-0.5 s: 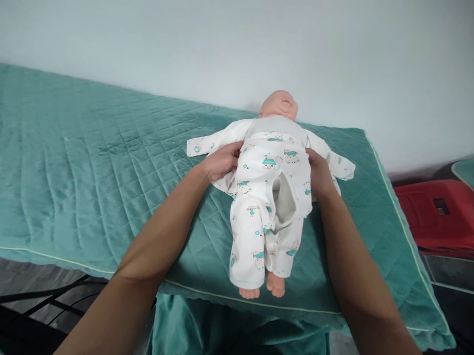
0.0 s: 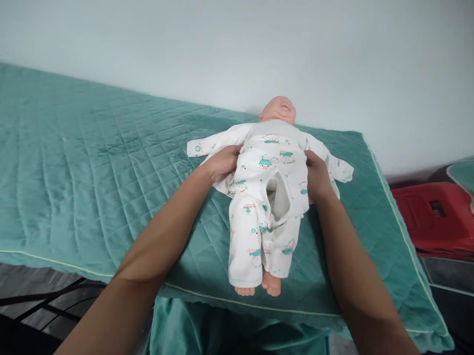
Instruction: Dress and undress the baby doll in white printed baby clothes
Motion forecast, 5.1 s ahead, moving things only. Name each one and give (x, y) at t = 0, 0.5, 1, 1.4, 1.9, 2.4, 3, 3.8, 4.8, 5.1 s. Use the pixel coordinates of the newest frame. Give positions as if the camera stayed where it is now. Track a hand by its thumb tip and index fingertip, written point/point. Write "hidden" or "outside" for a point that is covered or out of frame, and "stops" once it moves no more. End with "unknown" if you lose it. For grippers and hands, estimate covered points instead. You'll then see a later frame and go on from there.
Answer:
white printed baby pants: (267, 205) (270, 205) (271, 206) (270, 208) (268, 207) (267, 201) (267, 200) (270, 207) (273, 225) (274, 216)
left hand: (251, 163)/(253, 161) (257, 162)/(263, 151) unknown
right hand: (294, 161)/(295, 163) (297, 158)/(297, 162) (301, 160)/(303, 154) (302, 145)/(301, 145) (284, 141)/(296, 146) (288, 133)/(295, 136) (294, 134)/(297, 137) (305, 209)/(298, 196) (273, 303)/(259, 302) (295, 273)/(294, 258)

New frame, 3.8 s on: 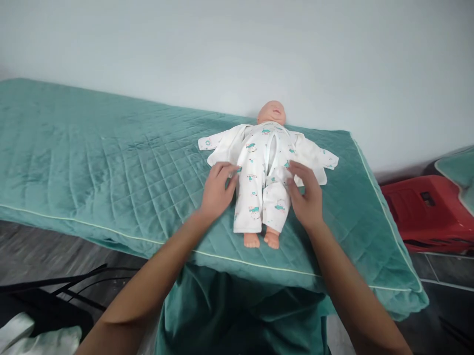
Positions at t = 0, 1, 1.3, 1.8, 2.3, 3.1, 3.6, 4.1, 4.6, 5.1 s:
white printed baby pants: (264, 181) (265, 194) (266, 189) (270, 186) (281, 200) (264, 189) (268, 183) (265, 184) stops
left hand: (235, 178)/(241, 172) (226, 239)/(230, 237) (252, 229)/(255, 226) (270, 224)/(271, 219) (265, 242)/(267, 243) (244, 187)/(248, 188) (255, 183)/(256, 181) (245, 191)/(247, 195) (221, 166)/(224, 161) (229, 156)/(229, 158)
right hand: (290, 181)/(285, 171) (265, 246)/(254, 246) (285, 235)/(283, 221) (290, 233)/(286, 234) (292, 250)/(288, 253) (283, 188)/(276, 182) (291, 190)/(286, 199) (287, 193)/(284, 202) (309, 175)/(305, 178) (323, 162)/(328, 167)

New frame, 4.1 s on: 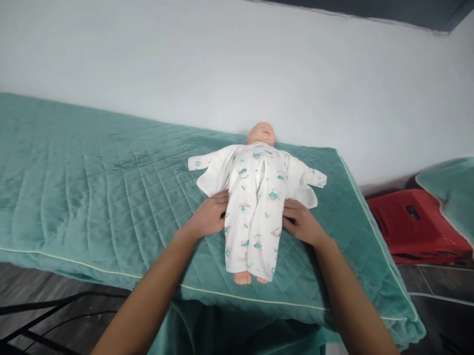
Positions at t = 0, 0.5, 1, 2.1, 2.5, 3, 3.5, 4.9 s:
white printed baby shirt: (258, 172) (257, 175) (258, 176) (257, 180) stops
left hand: (235, 214)/(238, 217) (211, 187)/(214, 182) (219, 178)/(220, 179) (257, 138)/(262, 135) (261, 143)/(263, 146) stops
right hand: (279, 216)/(276, 224) (299, 195)/(296, 197) (313, 184)/(317, 188) (265, 145)/(270, 150) (268, 147)/(270, 151) (267, 139)/(265, 143) (266, 144)/(263, 142) (264, 149)/(265, 143)

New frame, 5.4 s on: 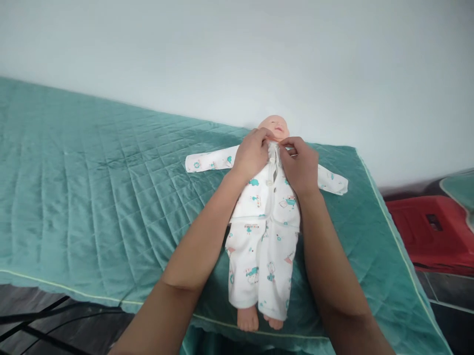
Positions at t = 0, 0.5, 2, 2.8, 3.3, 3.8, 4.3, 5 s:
left hand: (264, 144)/(276, 141) (272, 165)/(273, 166) (277, 170)/(276, 163) (268, 170)/(273, 167) (271, 192)/(268, 194) (277, 193)/(272, 194) (278, 194)/(271, 193) (265, 195)/(271, 193)
right hand: (285, 150)/(281, 147) (273, 175)/(282, 174) (272, 178)/(278, 170) (273, 183)/(276, 170) (277, 197)/(293, 207) (276, 190)/(290, 207) (279, 189)/(276, 205) (274, 188)/(277, 203)

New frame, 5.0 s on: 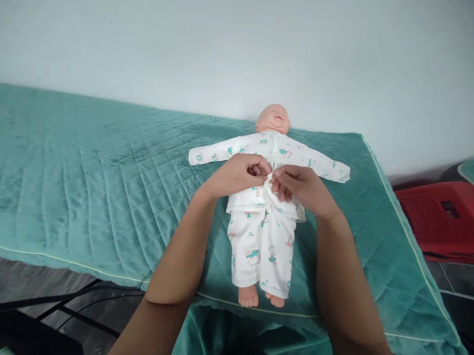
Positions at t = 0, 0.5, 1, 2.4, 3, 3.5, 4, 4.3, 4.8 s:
white printed baby pants: (262, 251) (262, 251) (262, 251) (265, 237) (268, 246) (267, 235) (267, 240) (264, 255) (264, 255)
left hand: (264, 181)/(270, 179) (263, 184)/(266, 172) (246, 197)/(246, 198) (233, 285)/(236, 280) (254, 307)/(259, 293) (269, 288)/(272, 283) (267, 317)/(272, 310) (216, 201)/(218, 184) (200, 162)/(201, 143)
right hand: (272, 173)/(275, 188) (281, 172)/(284, 177) (283, 192)/(282, 183) (259, 282)/(255, 276) (290, 294)/(289, 285) (293, 298)/(289, 300) (291, 309)/(291, 309) (302, 254)/(302, 232) (311, 202)/(306, 181)

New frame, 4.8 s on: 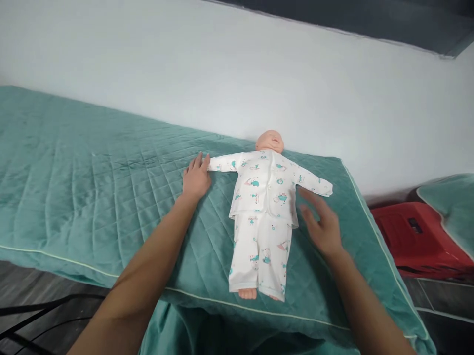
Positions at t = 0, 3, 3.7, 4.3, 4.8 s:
left hand: (207, 172)/(209, 155) (316, 237)/(307, 210) (259, 163)/(264, 157) (267, 153)/(272, 152) (268, 155)/(277, 152)
right hand: (302, 208)/(299, 191) (390, 277)/(436, 236) (367, 245)/(368, 220) (273, 159)/(273, 154) (274, 160)/(272, 156)

